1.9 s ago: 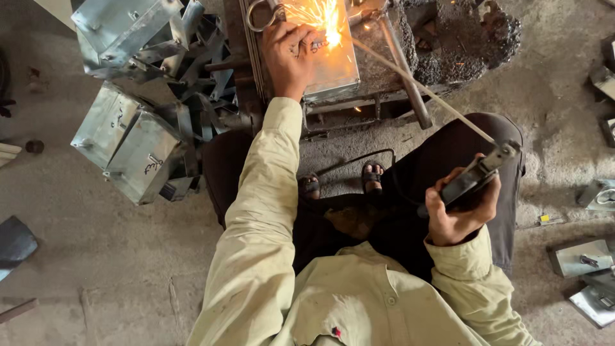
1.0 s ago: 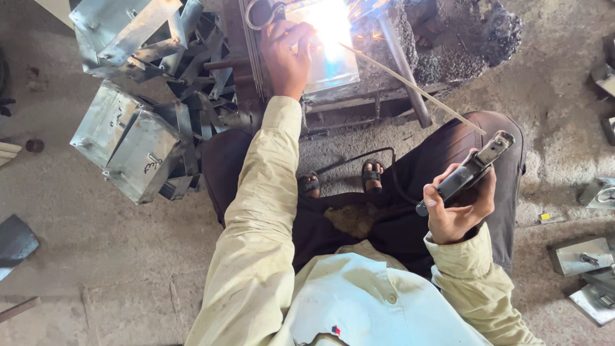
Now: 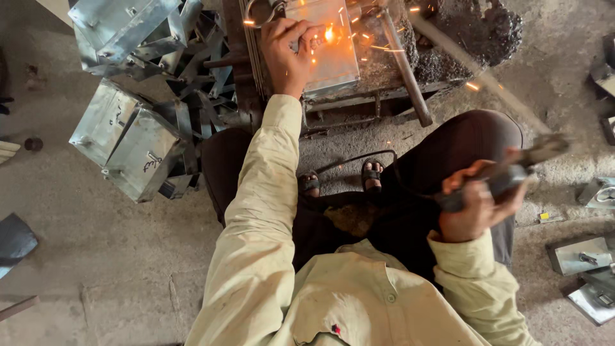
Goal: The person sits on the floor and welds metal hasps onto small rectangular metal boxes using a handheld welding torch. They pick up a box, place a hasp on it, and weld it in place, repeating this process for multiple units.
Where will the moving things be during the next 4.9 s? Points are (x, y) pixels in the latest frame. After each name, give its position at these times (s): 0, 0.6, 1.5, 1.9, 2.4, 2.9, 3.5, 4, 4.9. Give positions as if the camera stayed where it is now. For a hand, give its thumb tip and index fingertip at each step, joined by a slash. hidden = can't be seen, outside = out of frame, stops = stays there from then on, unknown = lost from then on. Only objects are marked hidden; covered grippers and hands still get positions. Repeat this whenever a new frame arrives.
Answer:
welding electrode holder with rod: (500, 178) (532, 224) (533, 199) (533, 199) (533, 199) (533, 199) (537, 188) outside (484, 153)
rectangular metal box with hasp: (327, 43) (328, 29) (309, 29) (345, 64) (357, 76) (332, 81) (350, 58) (349, 9) (323, 39)
left hand: (311, 29)/(314, 25) (344, 59)/(292, 41) (336, 76)/(269, 58) (278, 107)/(336, 85) (297, 119)/(358, 97) (293, 105)/(372, 103) (331, 76)/(375, 83) (320, 64)/outside (296, 78)/(255, 21)
right hand: (487, 182)/(516, 155) (539, 210)/(519, 212) (569, 201)/(553, 217) (505, 167)/(522, 157) (376, 140)/(393, 114) (538, 190)/(538, 190) (540, 181)/(511, 181) outside (438, 170)/(503, 132)

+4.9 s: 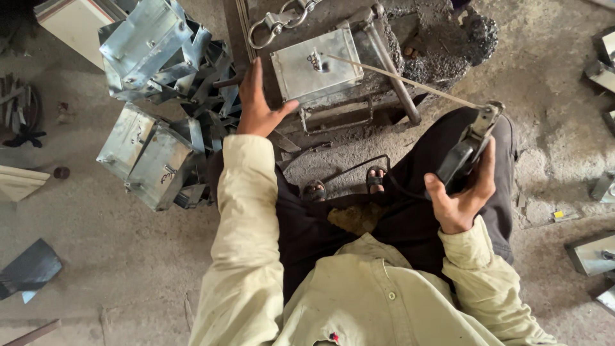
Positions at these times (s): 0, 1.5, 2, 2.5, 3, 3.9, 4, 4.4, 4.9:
welding electrode holder with rod: (466, 154) (467, 148) (468, 148) (467, 146) (473, 138) (486, 142) (490, 145) (366, 206) (294, 207)
rectangular metal box with hasp: (316, 66) (326, 58) (327, 57) (325, 60) (323, 58) (316, 59) (313, 60) (300, 66) (300, 66)
left hand: (295, 103)/(256, 56) (293, 101)/(275, 77) (291, 102)/(275, 83) (290, 101)/(274, 82) (290, 102)/(274, 81) (288, 100)/(271, 81) (288, 99)/(272, 82) (270, 85)/(256, 77) (223, 79)/(223, 78)
right hand: (430, 175)/(486, 135) (431, 171)/(481, 135) (432, 173)/(481, 134) (431, 172)/(476, 132) (445, 159)/(475, 120) (465, 159)/(496, 127) (456, 168)/(502, 133) (354, 228)/(387, 201) (316, 224)/(294, 202)

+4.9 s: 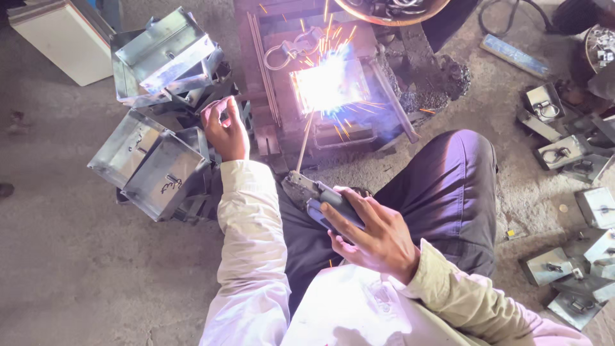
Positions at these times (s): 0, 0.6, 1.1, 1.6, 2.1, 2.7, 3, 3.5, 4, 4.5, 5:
welding electrode holder with rod: (332, 205) (328, 195) (324, 187) (316, 187) (307, 179) (304, 174) (300, 174) (574, 116) (513, 214) (497, 218) (478, 220)
rectangular metal box with hasp: (330, 86) (330, 86) (330, 86) (330, 86) (330, 86) (330, 86) (330, 86) (330, 86) (348, 90) (348, 95) (356, 110)
left hand: (232, 101)/(230, 100) (231, 100)/(231, 102) (231, 100)/(235, 100) (232, 96)/(234, 95) (232, 96)/(235, 96) (232, 97)/(235, 95) (232, 95)/(236, 97) (296, 123)/(270, 89) (308, 131)/(283, 82) (285, 128)/(272, 86) (284, 142)/(261, 99)
right hand: (336, 230)/(323, 204) (332, 219)/(318, 193) (338, 217)/(321, 188) (337, 222)/(310, 187) (331, 217)/(300, 180) (328, 217)/(299, 178) (322, 213)/(294, 181) (540, 132)/(598, 98) (540, 210)/(516, 206) (517, 214)/(476, 202) (494, 221)/(458, 211)

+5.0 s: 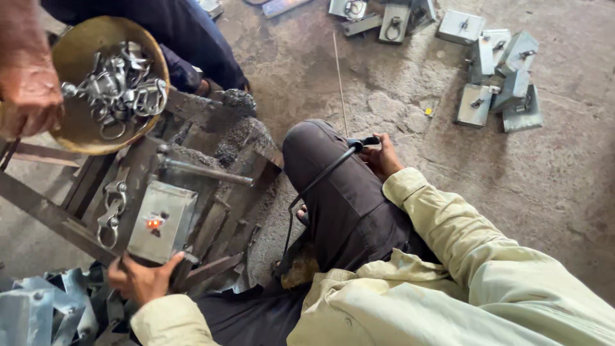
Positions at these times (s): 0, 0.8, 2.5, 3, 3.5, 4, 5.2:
welding electrode holder with rod: (366, 144) (358, 158) stops
rectangular metal box with hasp: (161, 223) (260, 113) hidden hidden hidden hidden hidden
slotted rectangular metal box: outside outside outside outside (85, 322) (194, 244) (200, 251)
left hand: (180, 255)/(125, 255) (237, 191)/(258, 164) (123, 312)/(105, 315) outside outside/(93, 340) (233, 233)/(225, 230) (134, 138)/(127, 134)
right hand: (377, 132)/(351, 148) (342, 177)/(339, 162) (267, 144)/(263, 141) (223, 286)/(213, 285) (225, 275)/(217, 273) (214, 231)/(210, 215) (199, 207)/(188, 190)

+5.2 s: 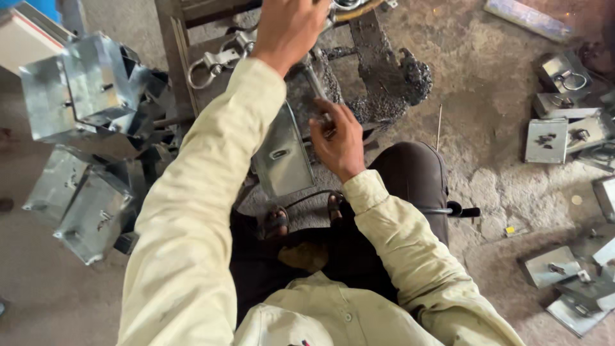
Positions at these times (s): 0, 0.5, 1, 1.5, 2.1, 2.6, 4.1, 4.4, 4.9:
slotted rectangular metal box: (282, 154) (282, 154) (282, 154) (279, 145) (288, 147) (297, 145) (275, 121) (248, 93) (242, 91)
metal ring hasp: hidden (275, 172) (262, 146) (282, 161) (293, 155) (306, 159) hidden (269, 101) (266, 101)
metal hammer: (317, 88) (317, 88) (317, 88) (317, 88) (336, 104) (443, 318) (342, 143) (325, 159) (258, 127)
left hand: (321, 13)/(320, 3) (258, 159)/(253, 155) (246, 145)/(237, 146) (300, 189)/(296, 174) (315, 192)/(305, 168) (317, 187)/(314, 174) (273, 120)/(275, 132) (221, 46)/(230, 56) (216, 57)/(228, 80)
right hand: (314, 122)/(320, 100) (310, 159)/(314, 119) (292, 161)/(293, 141) (298, 156)/(296, 147) (351, 143)/(354, 142) (431, 319)/(390, 299) (347, 175)/(356, 146) (340, 197)/(349, 166) (295, 160)/(293, 128)

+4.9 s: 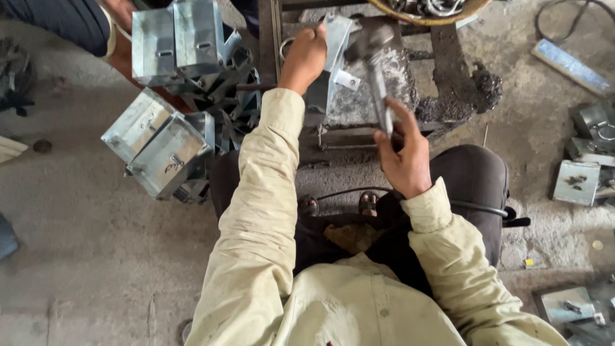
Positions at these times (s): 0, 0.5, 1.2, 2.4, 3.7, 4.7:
welding electrode holder with rod: (515, 220) (515, 220) (515, 220) (586, 197) (517, 183) (525, 184)
slotted rectangular metal box: (327, 65) (326, 71) (344, 73) (340, 81) stops
metal hammer: (377, 82) (395, 95) (407, 89) stops
left hand: (320, 27)/(317, 53) (287, 70)/(306, 61) (346, 69)/(331, 48) (345, 73)/(339, 67) (338, 73)/(339, 71) (336, 71)/(338, 70)
right hand: (379, 130)/(390, 99) (395, 119)/(401, 98) (541, 199)/(537, 201) (570, 195)/(587, 190) (470, 192)/(537, 177) (473, 185)/(537, 174)

